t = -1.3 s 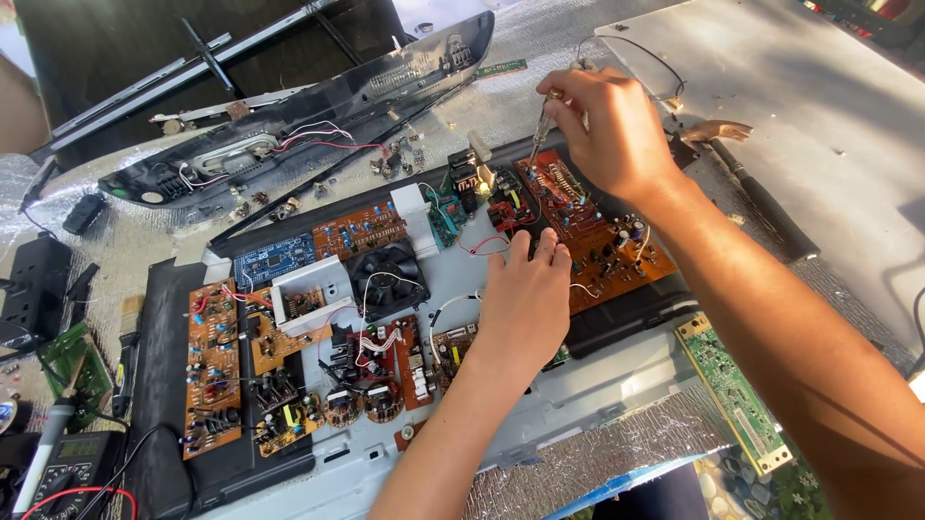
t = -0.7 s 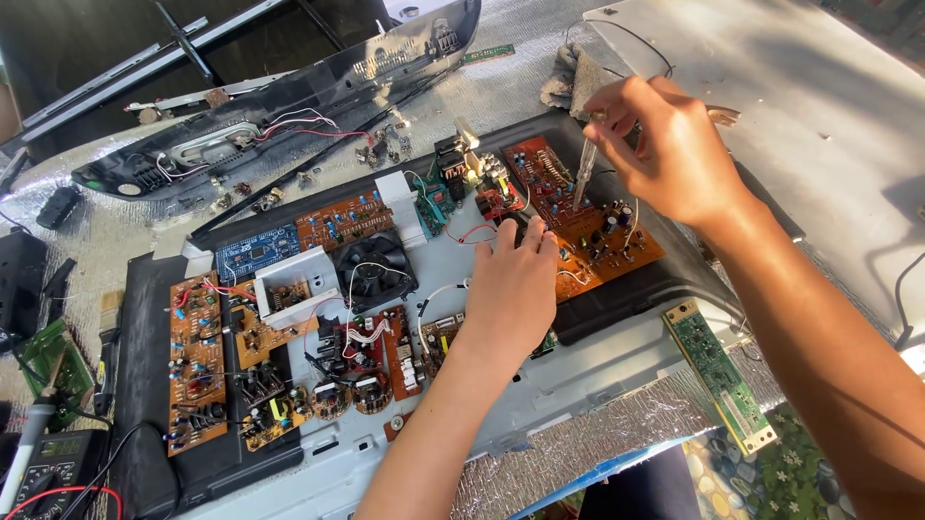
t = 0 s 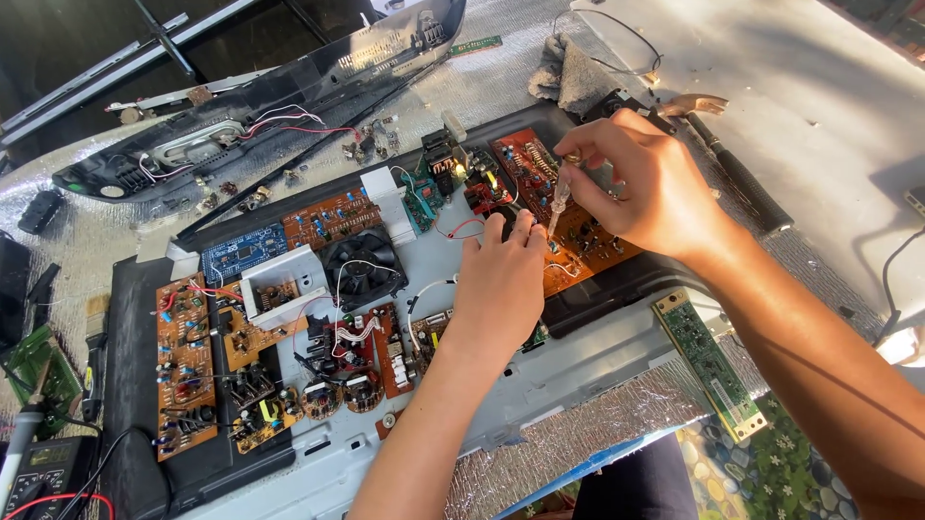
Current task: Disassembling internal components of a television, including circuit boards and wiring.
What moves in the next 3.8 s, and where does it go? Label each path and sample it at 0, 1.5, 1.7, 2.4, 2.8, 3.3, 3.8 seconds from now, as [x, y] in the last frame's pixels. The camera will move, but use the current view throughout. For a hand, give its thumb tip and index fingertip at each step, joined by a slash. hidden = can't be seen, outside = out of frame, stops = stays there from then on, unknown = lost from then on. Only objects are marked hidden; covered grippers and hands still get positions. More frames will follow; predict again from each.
clear-handled tester screwdriver: [561, 192] [559, 203] [565, 200] [559, 202] [558, 219] [465, 283] [493, 296]
left hand: [522, 265]/[536, 227] [527, 266]/[535, 231] [526, 266]/[536, 228] [533, 265]/[539, 222] [474, 274]/[457, 303] [441, 280]/[457, 306] [462, 237]/[474, 263]
right hand: [569, 172]/[565, 153] [545, 181]/[562, 191] [563, 179]/[559, 178] [559, 168]/[560, 173] [562, 178]/[584, 151] [463, 300]/[463, 275] [511, 264]/[495, 246]

